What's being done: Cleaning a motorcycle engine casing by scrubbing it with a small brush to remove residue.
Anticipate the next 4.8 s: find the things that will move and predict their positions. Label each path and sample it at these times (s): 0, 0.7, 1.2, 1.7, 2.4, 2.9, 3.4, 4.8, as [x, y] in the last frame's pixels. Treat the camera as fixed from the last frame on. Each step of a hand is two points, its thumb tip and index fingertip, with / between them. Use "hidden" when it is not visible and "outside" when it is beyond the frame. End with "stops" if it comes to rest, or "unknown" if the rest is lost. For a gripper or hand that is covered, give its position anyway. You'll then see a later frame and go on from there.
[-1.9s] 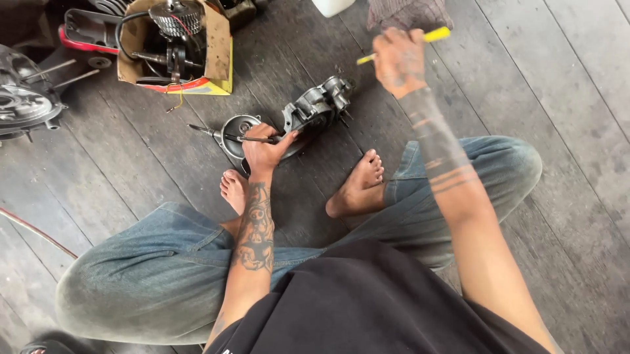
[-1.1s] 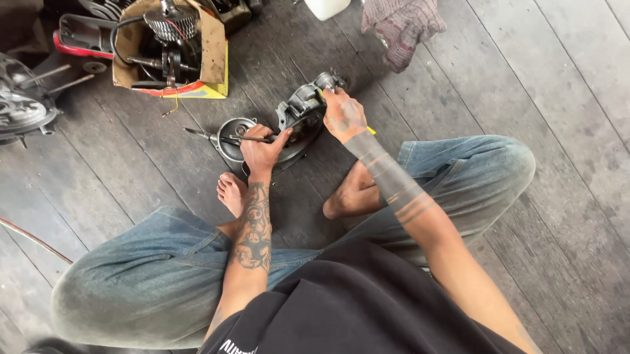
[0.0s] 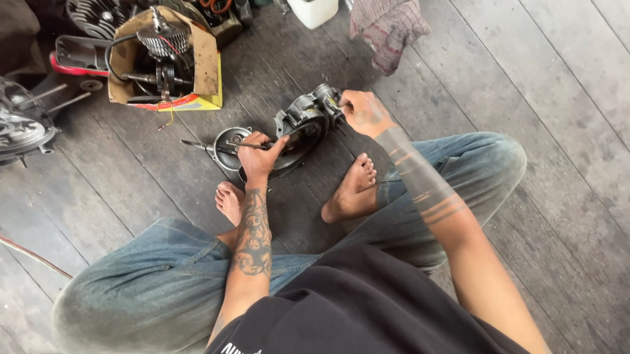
yellow-handled small brush: [354, 112] [351, 84] [344, 76] [339, 74] [326, 71] [342, 64] [374, 29] [368, 129]
silver engine casing half with long stud: [299, 127] [299, 130] [300, 135] [298, 135] [298, 133] [296, 131] [298, 128] [306, 113]
left hand: [288, 138]/[270, 149] [285, 137]/[268, 147] [287, 136]/[269, 148] [285, 137]/[267, 149] [286, 138]/[268, 149] [288, 137]/[269, 148] [291, 140]/[269, 152] [277, 96]/[281, 77]
right hand: [346, 110]/[342, 109] [336, 91]/[329, 89] [330, 92]/[325, 89] [322, 92]/[324, 92] [319, 95]/[319, 94] [324, 83]/[328, 84] [341, 34]/[345, 31] [355, 112]/[358, 117]

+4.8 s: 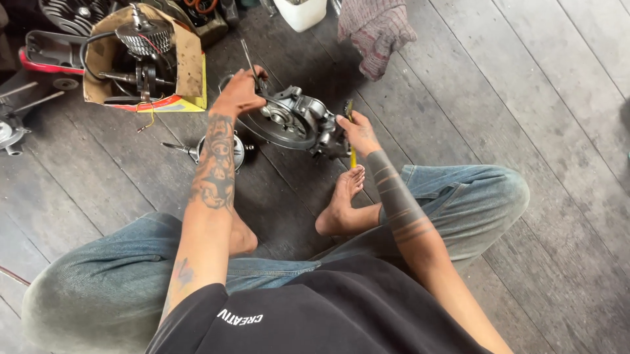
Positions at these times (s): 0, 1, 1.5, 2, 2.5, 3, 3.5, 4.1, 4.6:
yellow-handled small brush: [351, 135] [321, 168] [328, 173] [329, 163] [327, 154] [321, 159] stops
silver engine casing half with long stud: [288, 118] [271, 120] [273, 126] [272, 124] [269, 122] [271, 119] [273, 128] stops
left hand: [258, 100]/[263, 81] [300, 144]/[281, 118] [289, 161]/[285, 140] [294, 167]/[288, 140] [291, 167]/[288, 139] [292, 164]/[290, 137] [292, 167]/[290, 139] [292, 169]/[290, 142] [294, 171]/[291, 144]
right hand: [339, 118]/[342, 123] [321, 146]/[330, 150] [319, 155]/[325, 156] [319, 161]/[321, 157] [323, 149]/[322, 150] [313, 148]/[311, 150] stops

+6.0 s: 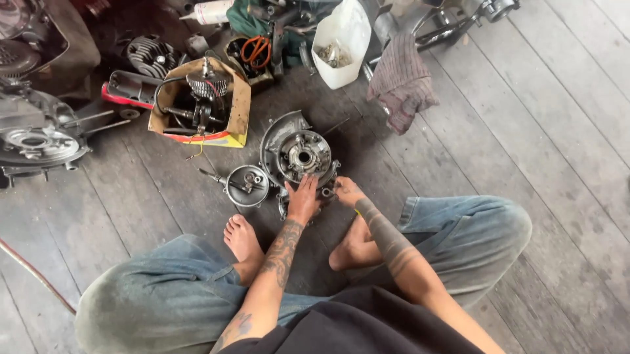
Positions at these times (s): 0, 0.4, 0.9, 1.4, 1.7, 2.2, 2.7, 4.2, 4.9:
yellow-handled small brush: [348, 200] [345, 193] [351, 193] [365, 200] [361, 192] [358, 194] [353, 194] [353, 197] [357, 184]
left hand: [319, 200]/[317, 176] [318, 201]/[317, 176] [314, 201]/[315, 176] [320, 215]/[307, 182] [317, 215]/[308, 183] [317, 215]/[308, 184] [316, 213]/[307, 183] [316, 217]/[310, 187] [317, 216]/[311, 187]
right hand: [335, 186]/[336, 187] [335, 185]/[334, 185] [338, 188]/[336, 187] [358, 184]/[359, 182] [349, 191]/[346, 187] [346, 191]/[345, 187] [346, 191]/[342, 190] [338, 191]/[342, 186] [341, 185]/[341, 182]

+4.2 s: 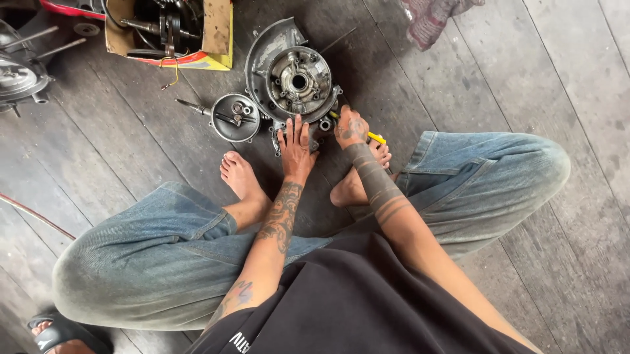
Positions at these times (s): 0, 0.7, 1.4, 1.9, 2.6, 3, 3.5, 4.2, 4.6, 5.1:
yellow-handled small brush: [356, 128] [360, 112] [363, 114] [361, 112] [362, 115] [362, 111] [346, 131] [378, 117] [363, 110] [364, 120]
right hand: [339, 121]/[344, 115] [343, 114]/[343, 111] [344, 114]/[345, 111] [340, 113]/[342, 110] [340, 113]/[345, 111] [343, 113]/[347, 112] [346, 110]/[343, 122] [358, 114]/[362, 109] [345, 117]/[348, 113] [345, 119]/[348, 116]

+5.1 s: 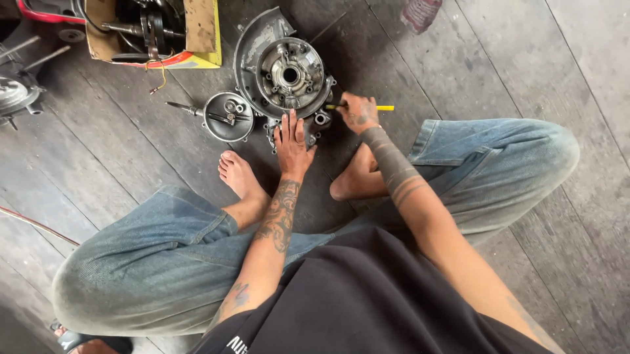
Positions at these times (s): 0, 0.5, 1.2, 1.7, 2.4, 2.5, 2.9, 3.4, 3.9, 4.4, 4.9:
yellow-handled small brush: [359, 107] [378, 102] [361, 89] [382, 74] [376, 55] [373, 51] [393, 41] [402, 32] [384, 48] [376, 49] [372, 59]
silver engine casing half with long stud: [285, 80] [284, 80] [281, 79] [283, 76] [303, 69] stops
left hand: [313, 145]/[300, 116] [313, 144]/[299, 115] [326, 125]/[305, 100] [328, 118]/[305, 91] [319, 81]/[295, 64] [317, 87]/[295, 70] [321, 91]/[297, 74] [321, 92]/[297, 73] [325, 99]/[300, 77] [324, 96]/[299, 75] [330, 102]/[303, 75]
right hand: [339, 107]/[342, 105] [352, 104]/[357, 101] [350, 82]/[355, 81] [376, 63]/[379, 64] [377, 50]/[377, 46] [370, 49]/[371, 44] [360, 54]/[357, 49] [363, 54]/[364, 48] [356, 62]/[354, 61] [347, 69]/[350, 70] [347, 71]/[347, 69]

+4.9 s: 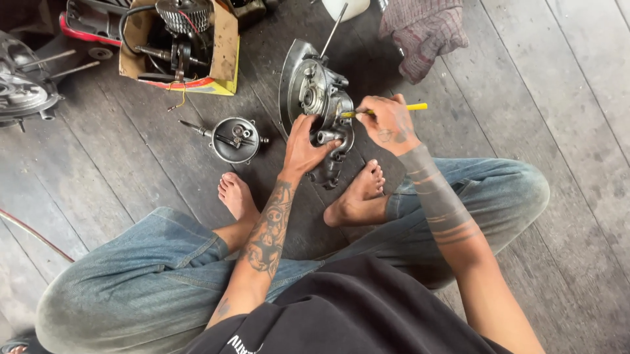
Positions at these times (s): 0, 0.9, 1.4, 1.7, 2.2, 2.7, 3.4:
yellow-handled small brush: [383, 110] [386, 109] [385, 108] [380, 103] [378, 104] [391, 95] [392, 95]
left hand: [343, 142]/[321, 117] [338, 137]/[316, 115] stops
right hand: [361, 117]/[361, 116] [362, 115]/[363, 115] [362, 112]/[363, 113] [357, 111]/[358, 114] [356, 109]/[359, 112] [365, 102]/[366, 103] [370, 105]/[371, 104]

